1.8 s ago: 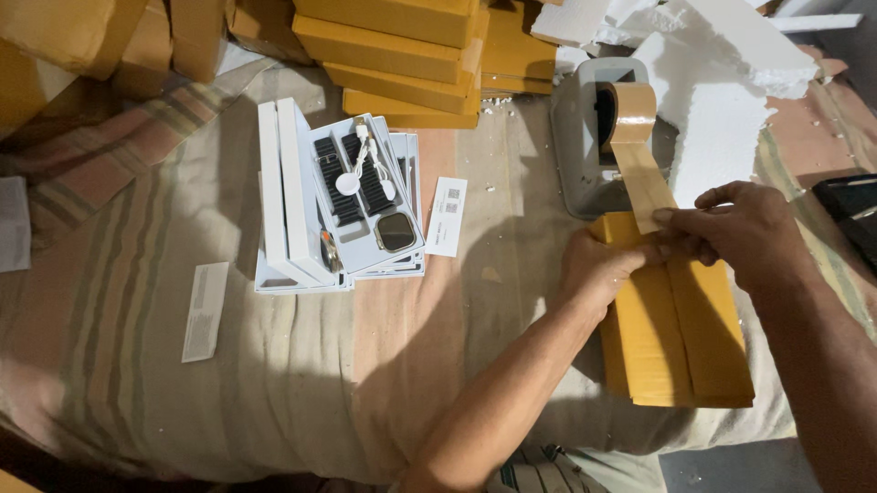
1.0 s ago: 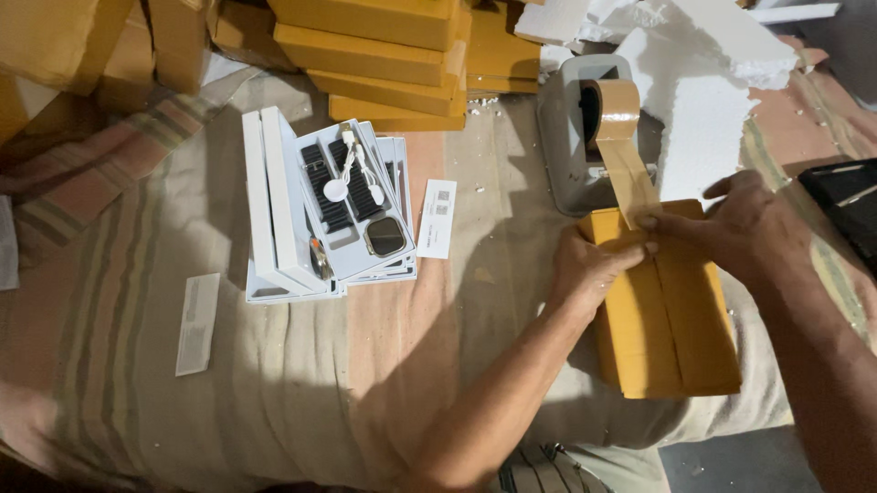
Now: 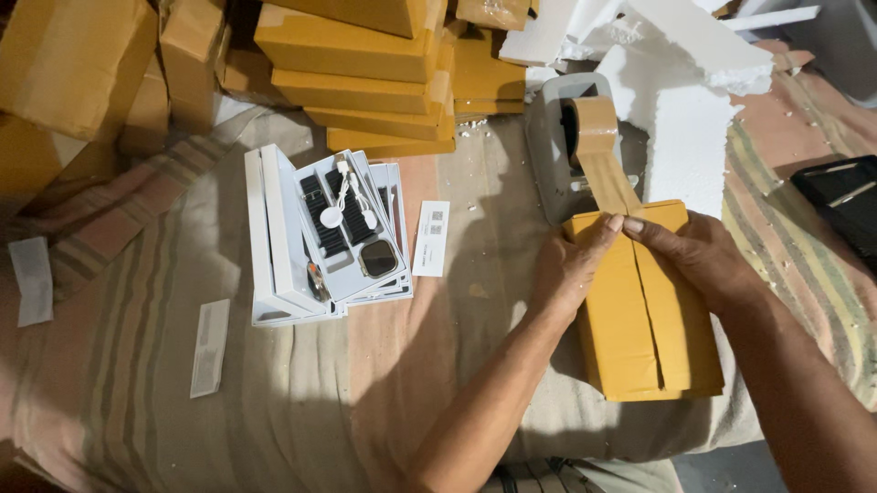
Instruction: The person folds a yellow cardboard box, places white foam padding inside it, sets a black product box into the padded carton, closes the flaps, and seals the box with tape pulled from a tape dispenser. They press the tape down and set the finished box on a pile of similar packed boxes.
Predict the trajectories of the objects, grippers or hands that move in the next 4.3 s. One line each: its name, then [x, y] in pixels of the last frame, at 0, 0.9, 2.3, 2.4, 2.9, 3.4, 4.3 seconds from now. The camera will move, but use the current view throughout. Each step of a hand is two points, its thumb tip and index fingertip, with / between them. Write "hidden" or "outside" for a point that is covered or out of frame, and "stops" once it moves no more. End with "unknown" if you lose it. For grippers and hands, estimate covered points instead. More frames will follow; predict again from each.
yellow cardboard box: [644, 304] [631, 320] [646, 310] [646, 312] [654, 321] [685, 302] [671, 303]
left hand: [618, 221]/[612, 232] [618, 260]/[609, 256] [624, 251]/[612, 241] [624, 254]/[607, 246] [640, 264]/[624, 254] [649, 231]/[634, 218] [659, 240]/[627, 232]
right hand: [636, 224]/[636, 230] [646, 218]/[642, 220] [628, 230]/[668, 206] [625, 230]/[665, 207] [644, 202]/[670, 187] [663, 193]/[695, 181] [653, 211]/[695, 201]

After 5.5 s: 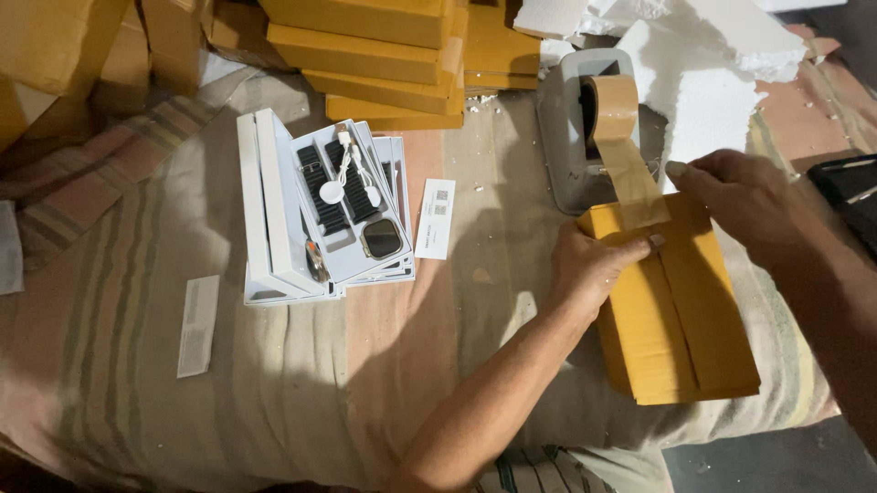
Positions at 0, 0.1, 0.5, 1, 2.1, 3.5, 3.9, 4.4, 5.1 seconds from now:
yellow cardboard box: [670, 301] [669, 301] [676, 305] [672, 322] [695, 290] [678, 303] [669, 299] [659, 270] [681, 231]
brown packing tape roll: [611, 110] [611, 110] [611, 110] [612, 110] [617, 105] [614, 108] [613, 109] [612, 105] [628, 100]
left hand: [654, 240]/[635, 229] [653, 239]/[636, 228] [658, 242]/[643, 232] [646, 253]/[638, 248] [666, 218]/[650, 206] [659, 232]/[621, 223] [658, 236]/[641, 225] [652, 201]/[621, 184] [685, 245]/[641, 177]
right hand: [679, 172]/[685, 183] [666, 175]/[672, 198] [678, 181]/[650, 206] [658, 190]/[659, 187] [685, 180]/[717, 172] [657, 207]/[713, 189] [673, 231]/[708, 214] [650, 200]/[664, 180] [684, 221]/[735, 172]

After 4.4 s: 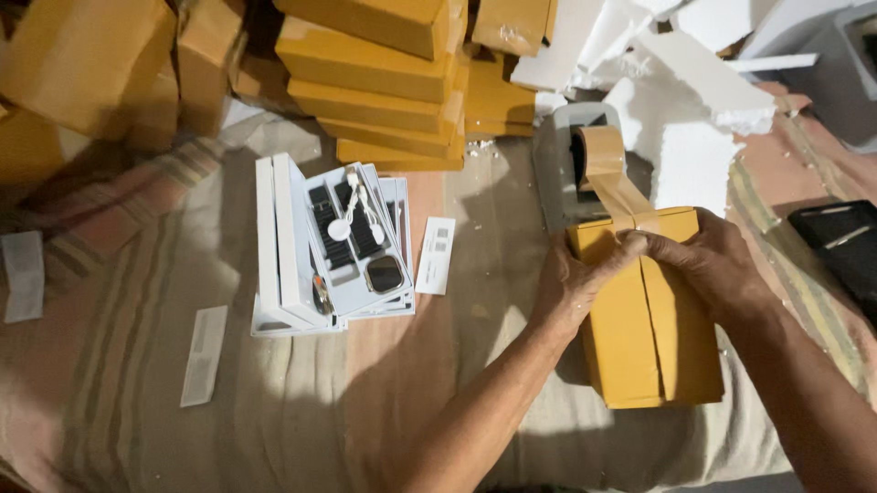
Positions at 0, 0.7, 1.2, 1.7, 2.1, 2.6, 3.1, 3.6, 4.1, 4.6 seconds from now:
yellow cardboard box: [648, 310] [664, 274] [662, 281] [654, 289] [662, 288] [662, 282] [685, 325] [684, 370] [666, 358] [651, 363]
left hand: [638, 245]/[610, 228] [666, 288]/[626, 224] [666, 304]/[629, 237] [674, 307]/[630, 245] [656, 258]/[626, 246] [680, 315]/[627, 247] [659, 338]/[637, 291] [649, 379]/[647, 330] [610, 297]/[594, 292] [607, 305]/[594, 282]
right hand: [638, 243]/[652, 224] [668, 265]/[714, 220] [677, 256]/[679, 222] [642, 233]/[681, 259] [711, 193]/[695, 229] [767, 248]/[705, 240] [819, 314]/[711, 302] [721, 329]/[676, 322] [684, 298]/[653, 305] [675, 312]/[664, 294]

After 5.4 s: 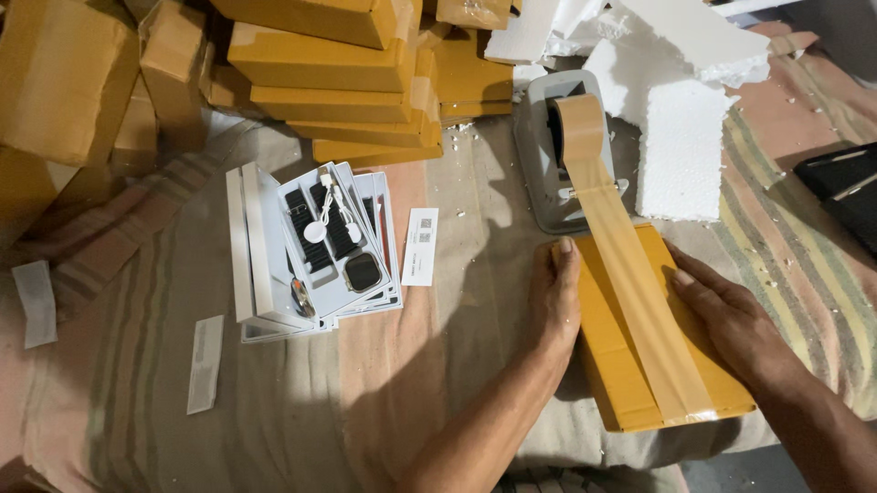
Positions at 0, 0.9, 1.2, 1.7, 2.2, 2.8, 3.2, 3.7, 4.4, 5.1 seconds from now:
yellow cardboard box: [650, 329] [677, 338] [672, 339] [666, 340] [660, 338] [635, 324] [628, 325] [638, 323] stops
left hand: [567, 240]/[574, 258] [575, 238]/[583, 262] [574, 242]/[582, 263] [574, 244]/[584, 266] [573, 246]/[584, 263] [573, 251]/[582, 244] [577, 254]/[579, 242] [580, 259]/[586, 250] stops
right hand: [683, 276]/[668, 253] [701, 272]/[687, 259] [703, 279]/[684, 260] [699, 279]/[687, 263] [700, 282]/[693, 266] [593, 437]/[636, 330] [554, 329]/[602, 232] [584, 428]/[629, 332] outside/[703, 459] [596, 437]/[608, 361]

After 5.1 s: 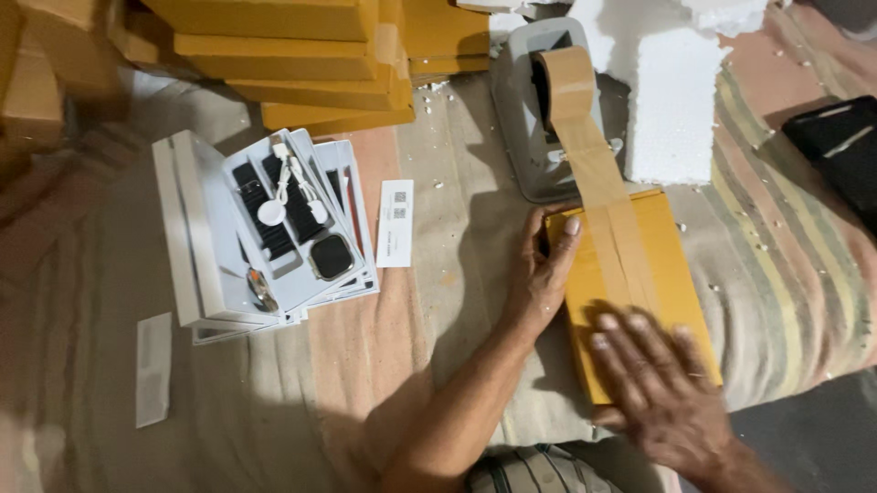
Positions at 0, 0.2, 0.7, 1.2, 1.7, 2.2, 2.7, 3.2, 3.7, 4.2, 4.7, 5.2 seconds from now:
yellow cardboard box: [632, 296] [632, 296] [620, 300] [620, 292] [630, 261] [619, 269] [622, 265] [640, 223] [648, 250] [635, 254] [632, 250] [664, 295]
left hand: [574, 224]/[575, 217] [572, 221]/[573, 216] [569, 227]/[572, 216] [610, 171]/[580, 194] [652, 172]/[610, 172] [610, 168]/[586, 191] [585, 170]/[582, 182] [610, 175]/[590, 172] [584, 247]/[579, 224] [583, 249]/[579, 228] [523, 218]/[552, 218] [575, 267]/[583, 250]
right hand: [588, 412]/[598, 333] [532, 428]/[550, 329] [599, 225]/[670, 183] [602, 235]/[630, 213] [618, 232]/[671, 177] [687, 164]/[661, 174] [700, 154]/[667, 179] [731, 181]/[692, 165] [645, 226]/[654, 204] [624, 223]/[661, 230] [737, 194]/[668, 189] [710, 249]/[656, 243]

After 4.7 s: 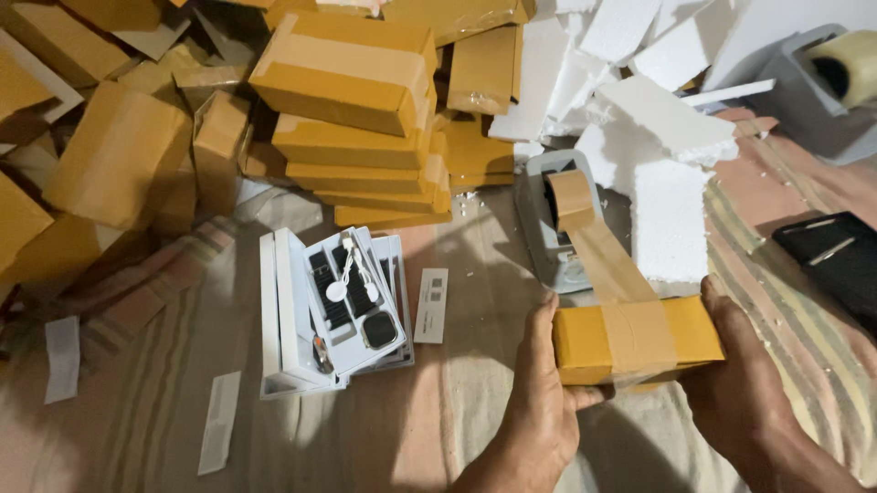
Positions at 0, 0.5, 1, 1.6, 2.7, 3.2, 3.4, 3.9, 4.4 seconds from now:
yellow cardboard box: [637, 342] [674, 387] [677, 385] [661, 389] [664, 385] [672, 389] [674, 385] [685, 389] [685, 393]
left hand: [539, 311]/[568, 311] [588, 355]/[596, 340] [576, 331]/[578, 333] [575, 314]/[570, 303] [569, 303]/[578, 296] [571, 303]/[584, 295] [573, 300]/[584, 291] [576, 307]/[590, 297] [580, 308]/[592, 298]
right hand: [721, 299]/[667, 291] [713, 346]/[667, 338] [727, 345]/[710, 341] [699, 350]/[666, 325] [692, 344]/[680, 312] [697, 345]/[680, 310] [707, 341]/[694, 308] [718, 343]/[698, 312] [720, 356]/[701, 320]

